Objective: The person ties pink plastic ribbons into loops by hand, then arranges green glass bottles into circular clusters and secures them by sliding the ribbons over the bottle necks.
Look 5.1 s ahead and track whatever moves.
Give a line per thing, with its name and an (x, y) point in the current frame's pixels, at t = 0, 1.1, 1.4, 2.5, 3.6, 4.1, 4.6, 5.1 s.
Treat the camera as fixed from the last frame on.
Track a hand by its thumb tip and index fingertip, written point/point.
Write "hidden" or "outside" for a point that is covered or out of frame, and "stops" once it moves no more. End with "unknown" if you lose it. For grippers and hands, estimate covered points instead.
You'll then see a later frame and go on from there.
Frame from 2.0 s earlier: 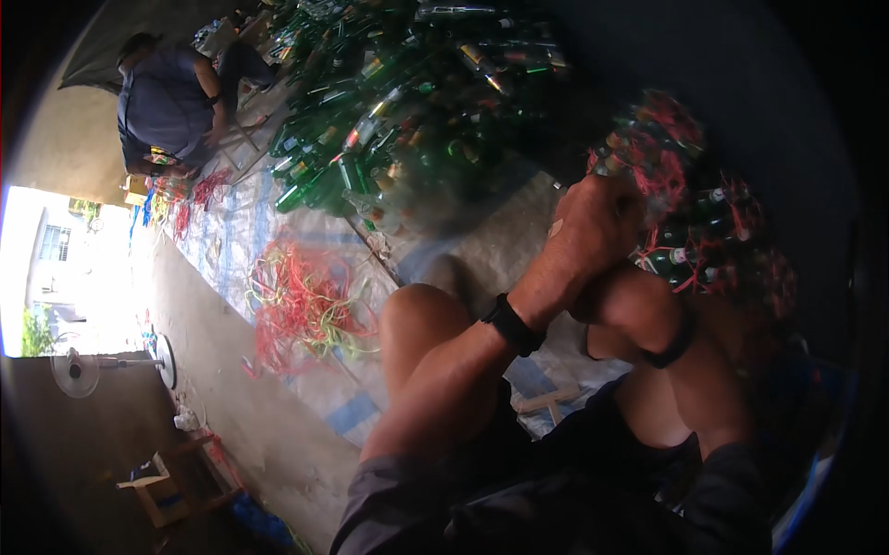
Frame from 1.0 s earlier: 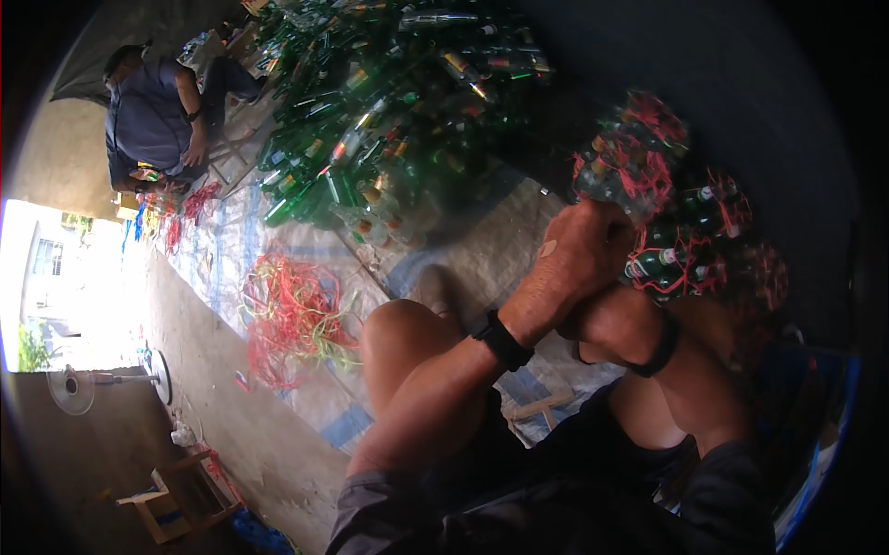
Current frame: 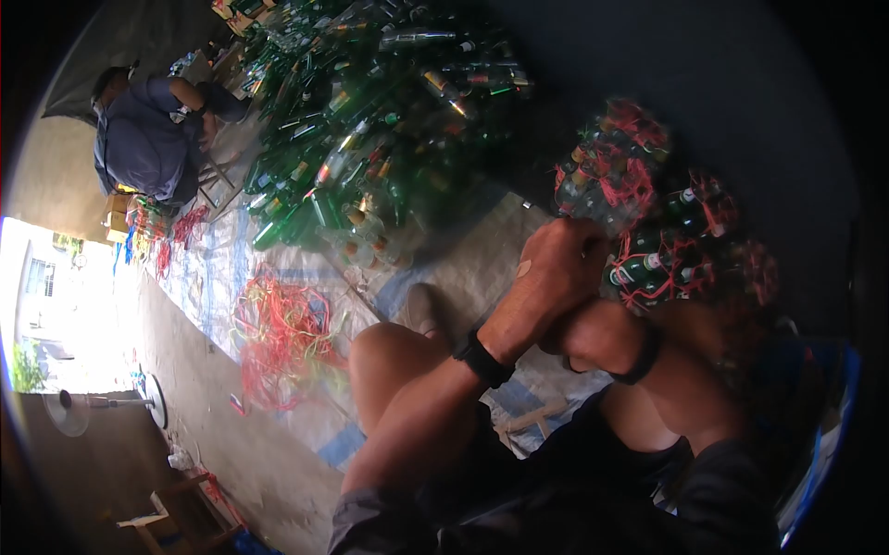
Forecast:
left hand: (599, 243)/(600, 238) (602, 246)/(604, 239) (600, 248)/(600, 240) (592, 249)/(595, 241) (583, 237)/(585, 228) (577, 223)/(575, 216) (579, 223)/(575, 217) (558, 205)/(557, 197)
right hand: (539, 319)/(518, 306) (524, 317)/(503, 309) (512, 331)/(493, 324) (505, 334)/(489, 330) (511, 322)/(512, 302) (494, 323)/(489, 308) (477, 305)/(474, 292) (484, 320)/(481, 306)

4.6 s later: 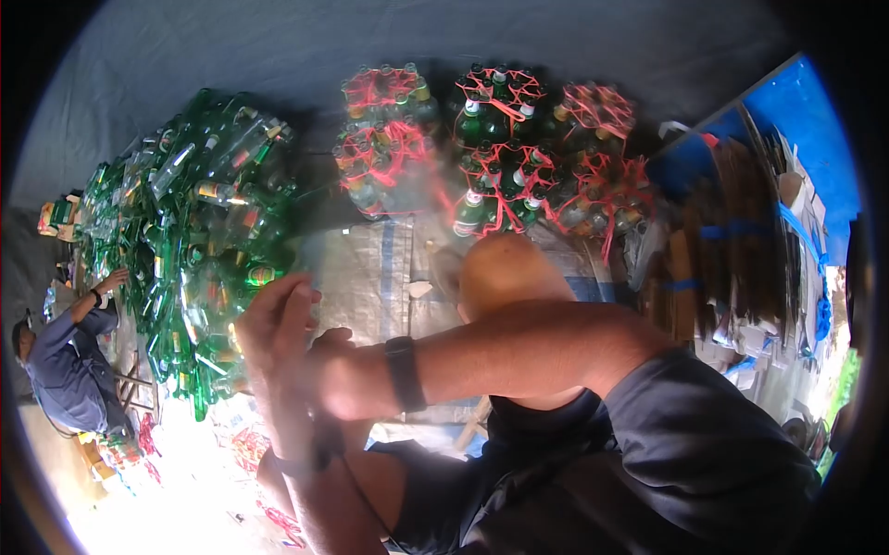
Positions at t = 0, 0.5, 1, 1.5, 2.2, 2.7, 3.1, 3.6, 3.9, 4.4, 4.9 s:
left hand: (303, 284)/(304, 274) (274, 287)/(278, 273) (234, 293)/(235, 279) (234, 295)/(237, 282) (230, 303)/(233, 287) (233, 300)/(234, 285) (237, 298)/(241, 282) (243, 307)/(247, 294) (244, 308)/(249, 295) (249, 306)/(254, 291) (256, 303)/(257, 289)
right hand: (333, 372)/(322, 365) (332, 391)/(323, 381) (319, 402)/(306, 382) (308, 394)/(299, 375) (307, 392)/(302, 372) (318, 386)/(309, 372) (319, 390)/(312, 371) (306, 404)/(304, 397) (308, 404)/(309, 399) (322, 389)/(327, 386) (316, 391)/(317, 388)

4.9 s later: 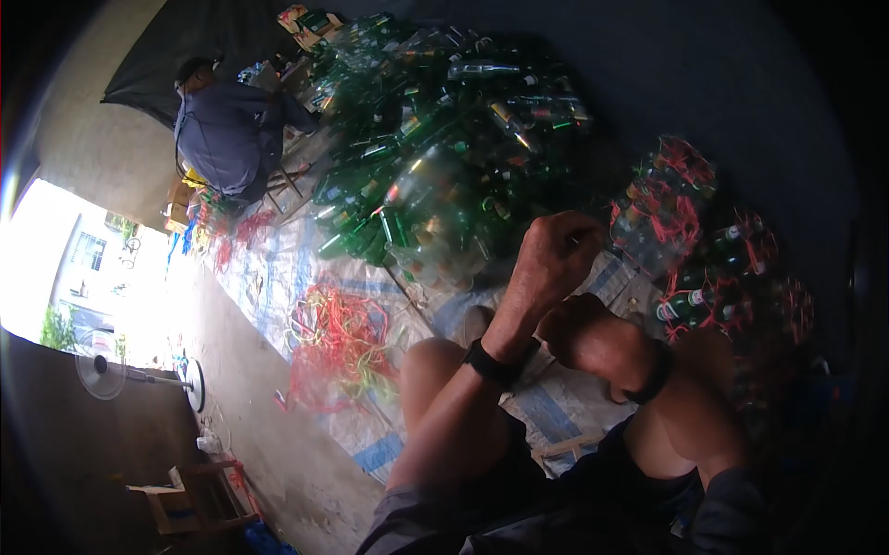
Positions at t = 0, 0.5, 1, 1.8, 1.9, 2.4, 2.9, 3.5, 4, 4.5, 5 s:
pink plastic ribbon: hidden hidden hidden hidden hidden hidden hidden (389, 319) (386, 336) (405, 393) (489, 468)
left hand: (597, 236)/(596, 227) (595, 237)/(596, 234) (597, 236)/(595, 242) (342, 280)/(351, 267) (337, 310)/(341, 302) (386, 344)/(383, 337) (395, 329)/(389, 317) (402, 326)/(398, 321) (399, 358)/(394, 343) (416, 431)/(410, 411) (489, 501)/(488, 490)
right hand: (548, 330)/(548, 328) (553, 336)/(553, 333) (550, 345)/(550, 331) (588, 308)/(570, 283) (595, 315)/(577, 289) (609, 310)/(590, 285) (650, 296)/(627, 273) (630, 292)/(613, 268) (602, 299)/(582, 274) (514, 368)/(494, 349) (469, 449)/(458, 415)

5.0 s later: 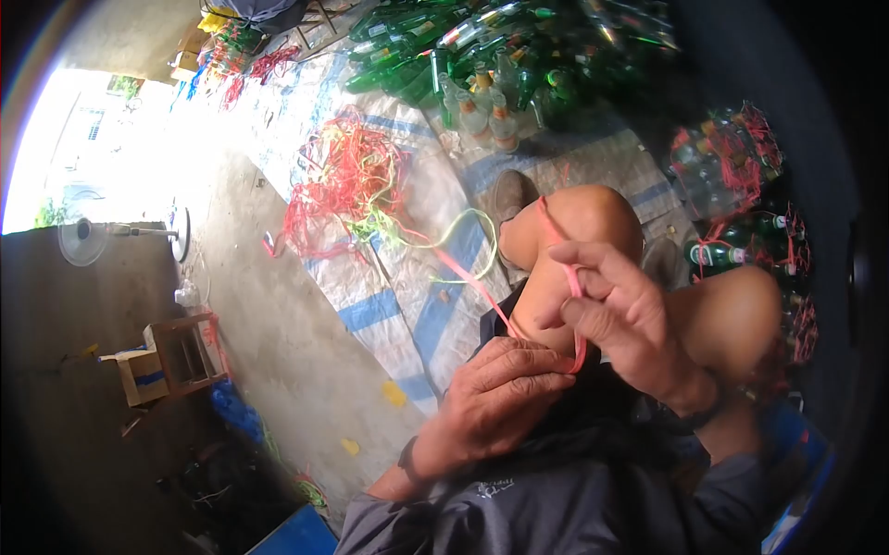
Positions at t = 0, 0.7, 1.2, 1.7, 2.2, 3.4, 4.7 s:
pink plastic ribbon: (579, 340) (770, 342) (689, 371) (566, 364) (655, 336) (593, 347) (598, 362)
left hand: (556, 389)/(569, 371) (453, 337)/(454, 334) (427, 341)/(428, 337) (530, 384)/(532, 375) (478, 349)/(478, 343) (498, 341)/(508, 329) (503, 372)/(502, 358)
right hand: (570, 304)/(553, 255) (839, 285)/(828, 233) unknown

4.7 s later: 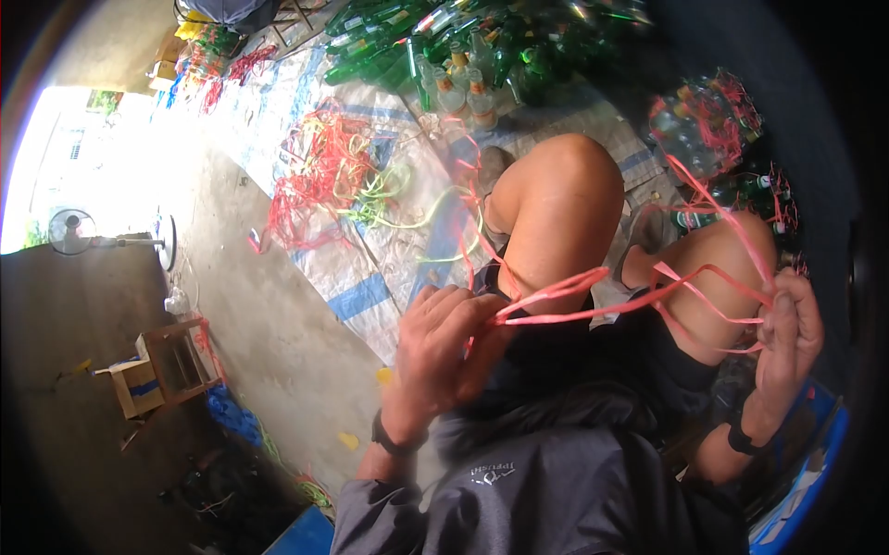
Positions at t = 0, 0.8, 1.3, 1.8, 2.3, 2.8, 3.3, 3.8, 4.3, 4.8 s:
pink plastic ribbon: (597, 298) (644, 288) (605, 259) (644, 271) (644, 278) (626, 290) (622, 285) (634, 276) (637, 271) (643, 279)
left hand: (499, 319)/(497, 302) (583, 288)/(574, 268) (614, 266)/(632, 269) (626, 271)/(648, 266) (622, 274)/(641, 270) (611, 279)/(618, 284) (596, 270)/(602, 269) (575, 268)/(576, 269) (548, 257)/(550, 252) (558, 265)/(564, 258)
right hand: (782, 295)/(771, 285) (838, 322)/(839, 304) (818, 321)/(818, 312) (770, 337)/(774, 322) (661, 313)/(648, 286) (678, 286)/(659, 281) (680, 290)/(672, 280) (687, 281)/(677, 270) (683, 278)/(675, 269) (679, 283)/(671, 272)

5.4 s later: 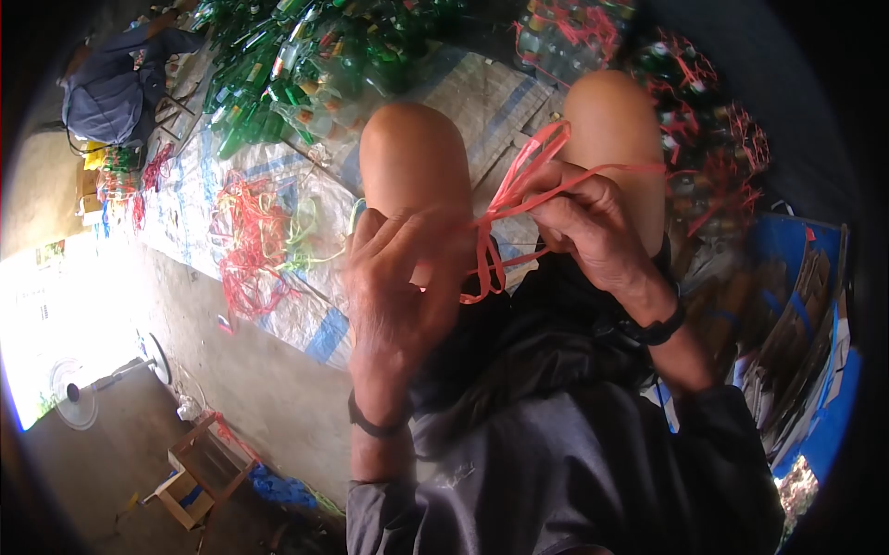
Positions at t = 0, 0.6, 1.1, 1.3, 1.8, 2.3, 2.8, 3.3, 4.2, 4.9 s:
pink plastic ribbon: (485, 219) (479, 228) (465, 224) (454, 223) (437, 210) (445, 216) (426, 211) (390, 210) (404, 232) (410, 259)
left hand: (457, 239)/(455, 216) (475, 234)/(473, 234) (464, 237)/(465, 229) (455, 235)/(462, 230) (428, 218)/(439, 211) (448, 225)/(453, 212) (424, 220)/(435, 214) (372, 207)/(391, 199) (373, 215)/(387, 208) (340, 206)/(356, 201)
right hand: (533, 195)/(512, 196) (495, 184)/(480, 193) (496, 198)/(485, 198) (503, 194)/(492, 184) (489, 282)/(504, 251) (478, 254)/(488, 252) (492, 300)/(494, 296) (546, 330)/(557, 330) (590, 329)/(603, 324) (648, 353)/(662, 350)

